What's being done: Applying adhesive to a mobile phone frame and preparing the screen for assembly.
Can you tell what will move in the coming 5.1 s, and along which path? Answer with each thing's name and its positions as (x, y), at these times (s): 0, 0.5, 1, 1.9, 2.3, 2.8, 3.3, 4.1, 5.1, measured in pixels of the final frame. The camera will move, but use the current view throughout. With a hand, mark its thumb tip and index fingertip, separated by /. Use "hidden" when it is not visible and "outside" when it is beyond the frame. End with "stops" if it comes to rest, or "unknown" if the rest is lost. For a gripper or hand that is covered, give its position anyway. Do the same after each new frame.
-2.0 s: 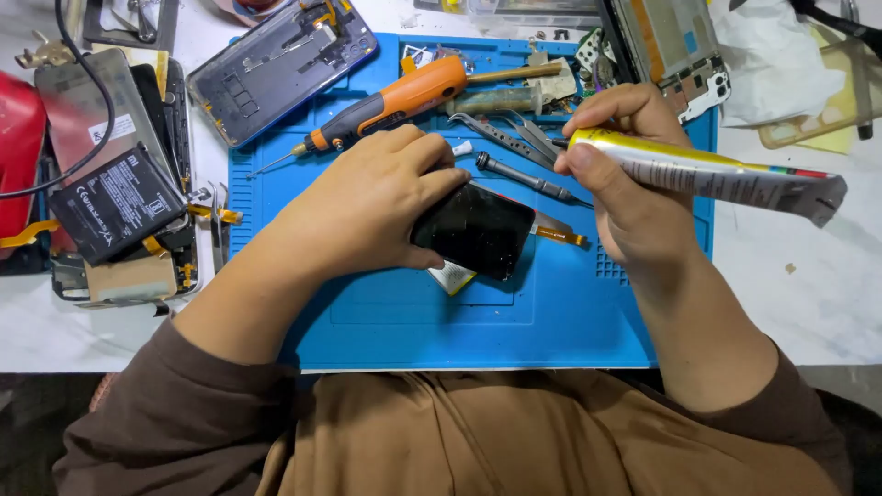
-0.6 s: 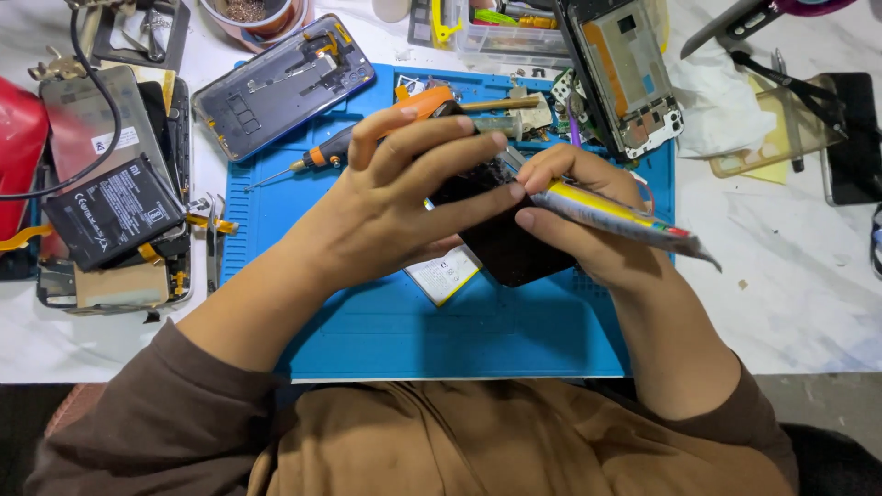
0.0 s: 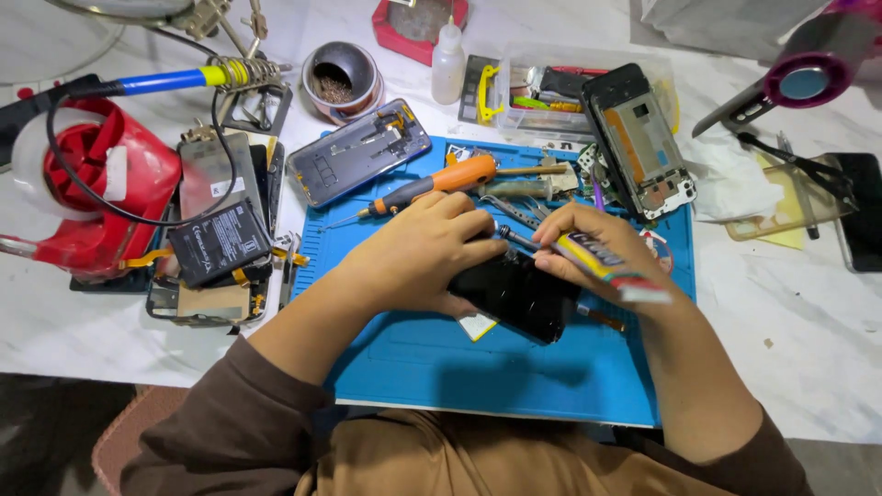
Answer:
T-7000 glue tube: (606, 269) (545, 314) (549, 296) (577, 289) (571, 289) (565, 296) (577, 297) (563, 302) (577, 335)
black phone screen: (513, 292) (497, 277) (503, 254) (502, 236) (498, 227) (469, 286) (470, 279) (468, 279) (471, 301)
left hand: (471, 309)/(498, 248) (483, 312)/(507, 246) (500, 285)/(528, 220) (491, 235)/(492, 178) (502, 245)/(489, 181) (500, 240)/(526, 256) (508, 237)/(526, 253) (508, 247)/(526, 243) (506, 267)/(518, 250)
right hand: (534, 264)/(543, 245) (501, 309)/(521, 259) (504, 301)/(532, 239) (516, 297)/(534, 241) (515, 292)/(531, 237) (519, 258)/(522, 236) (521, 260)/(529, 231) (518, 249)/(534, 242) (526, 276)/(540, 275)

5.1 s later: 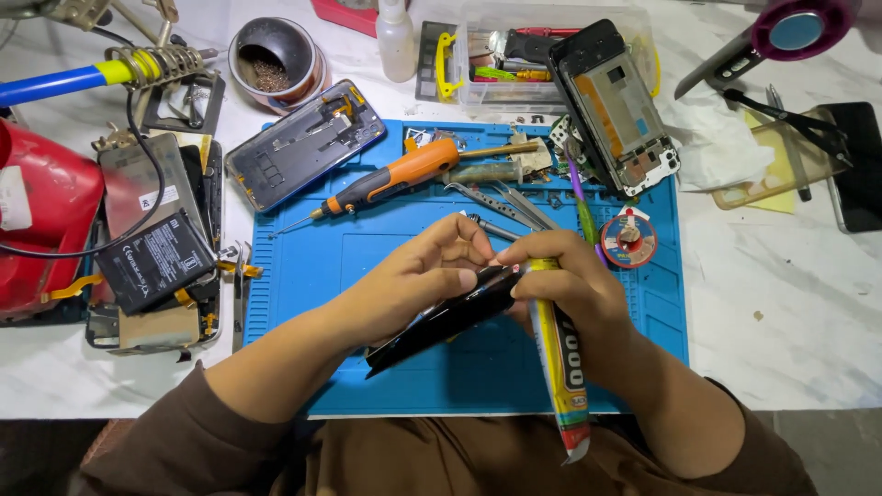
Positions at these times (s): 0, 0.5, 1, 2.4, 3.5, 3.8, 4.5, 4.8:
T-7000 glue tube: (560, 358) (545, 304) (556, 274) (592, 215) (474, 311) (472, 310) (463, 303) (456, 300)
black phone screen: (441, 321) (444, 306) (483, 276) (475, 272) (371, 324) (368, 324) (360, 324) (360, 330)
left hand: (479, 278)/(492, 254) (475, 242)/(481, 225) (466, 341)/(528, 262) (457, 323)/(493, 203) (390, 370)/(339, 267) (389, 371)/(337, 269) (381, 373)/(328, 266) (380, 378)/(328, 274)
right hand: (500, 291)/(514, 292) (500, 270)/(516, 261) (507, 254)/(521, 257) (533, 227)/(536, 216) (433, 325)/(437, 307) (429, 326)/(435, 306) (423, 323)/(429, 304) (418, 319)/(422, 301)

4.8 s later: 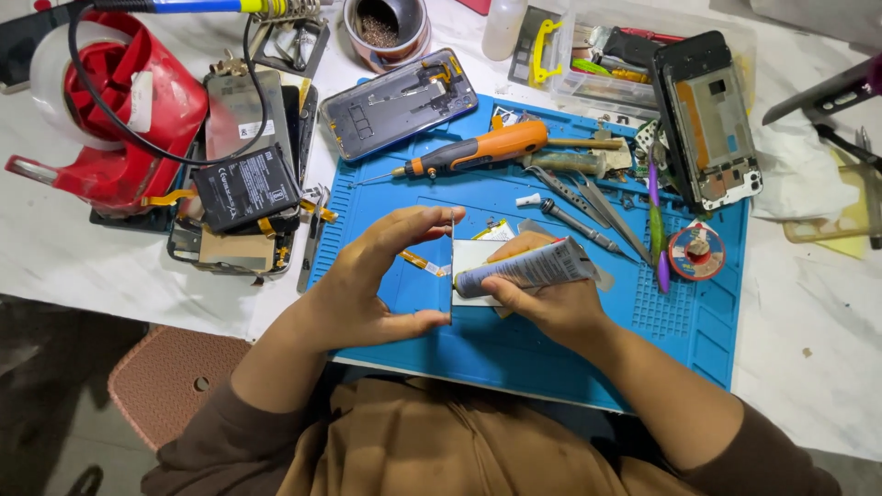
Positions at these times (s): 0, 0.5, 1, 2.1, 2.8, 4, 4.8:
T-7000 glue tube: (525, 267) (529, 262) (529, 253) (549, 248) (533, 253) (534, 269) (531, 277)
right hand: (486, 278)/(490, 263) (489, 268)/(493, 251) (491, 258)/(499, 239) (509, 248)/(517, 229) (490, 255)/(497, 234) (496, 281)/(502, 268) (498, 288)/(498, 275)

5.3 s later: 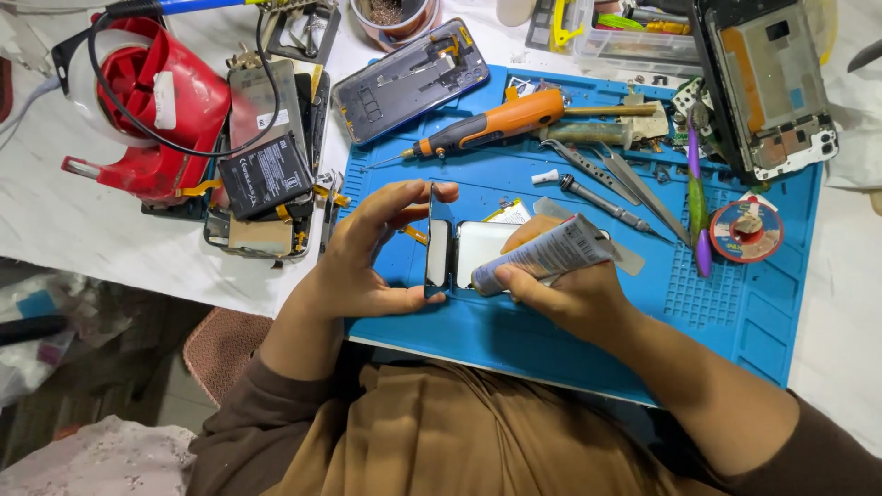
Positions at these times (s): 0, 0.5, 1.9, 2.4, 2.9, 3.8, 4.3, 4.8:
T-7000 glue tube: (544, 255) (538, 258) (568, 248) (574, 248) (585, 243) (604, 236) (619, 238) (640, 234)
black phone screen: (440, 244) (440, 245) (437, 248) (438, 250) (438, 250) (462, 255) stops
left hand: (449, 294)/(423, 179) (449, 298)/(426, 181) (449, 300)/(422, 184) (450, 299)/(425, 187) (446, 300)/(423, 186) (466, 304)/(445, 193) (462, 301)/(443, 191) (461, 301)/(444, 201)
right hand: (501, 265)/(507, 259) (498, 271)/(505, 261) (522, 261)/(529, 261) (527, 267)/(534, 267) (542, 263)/(549, 256) (567, 255)/(583, 239) (588, 261)/(608, 241) (614, 260)/(664, 272)

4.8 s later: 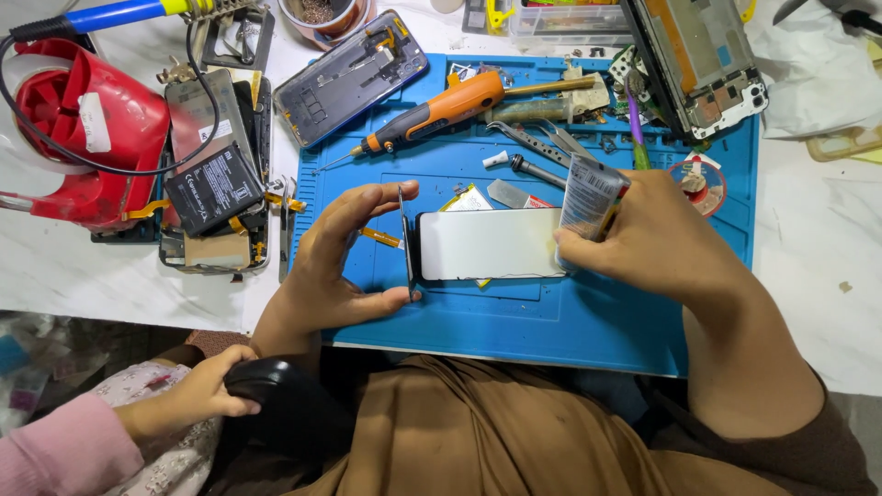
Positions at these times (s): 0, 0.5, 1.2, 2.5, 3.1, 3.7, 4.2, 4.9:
T-7000 glue tube: (587, 207) (620, 181) (613, 172) (615, 166) (625, 153) (620, 160) (597, 160) (501, 192)
right hand: (566, 235)/(613, 241) (583, 219)/(583, 230) (580, 205)/(600, 230) (578, 198)/(605, 220) (584, 178)/(594, 174) (577, 193)/(599, 198) (542, 182)/(552, 171) (456, 213)/(464, 198)

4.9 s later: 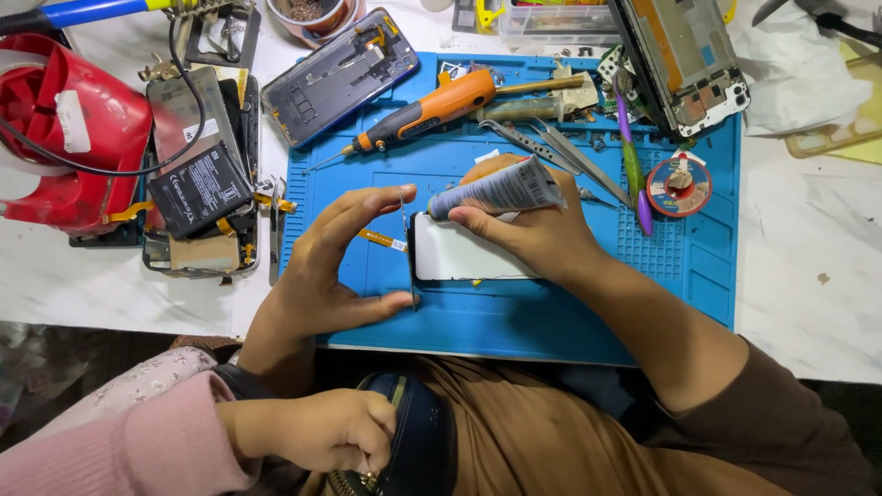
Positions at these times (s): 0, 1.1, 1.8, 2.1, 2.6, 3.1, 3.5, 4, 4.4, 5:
T-7000 glue tube: (499, 190) (520, 180) (557, 171) (574, 166) (599, 160) (625, 157) (668, 143) (561, 194) (500, 215) (540, 212)
black phone screen: (411, 249) (402, 247) (414, 242) (414, 241) (419, 242) (418, 242) (420, 244) (434, 251) stops
left hand: (414, 300)/(379, 201) (405, 299)/(371, 197) (421, 296)/(385, 196) (430, 291)/(393, 193) (430, 293)/(396, 193) (426, 294)/(392, 195) (436, 293)/(395, 196) (446, 297)/(410, 201) (445, 294)/(407, 197) (443, 295)/(404, 196)
right hand: (455, 211)/(462, 196) (474, 199)/(484, 185) (509, 194)/(520, 186) (526, 189)/(539, 180) (555, 183)/(564, 184) (581, 183)/(583, 192) (600, 170)/(602, 185) (509, 215)/(515, 203) (454, 235)/(461, 217) (496, 235)/(515, 233)

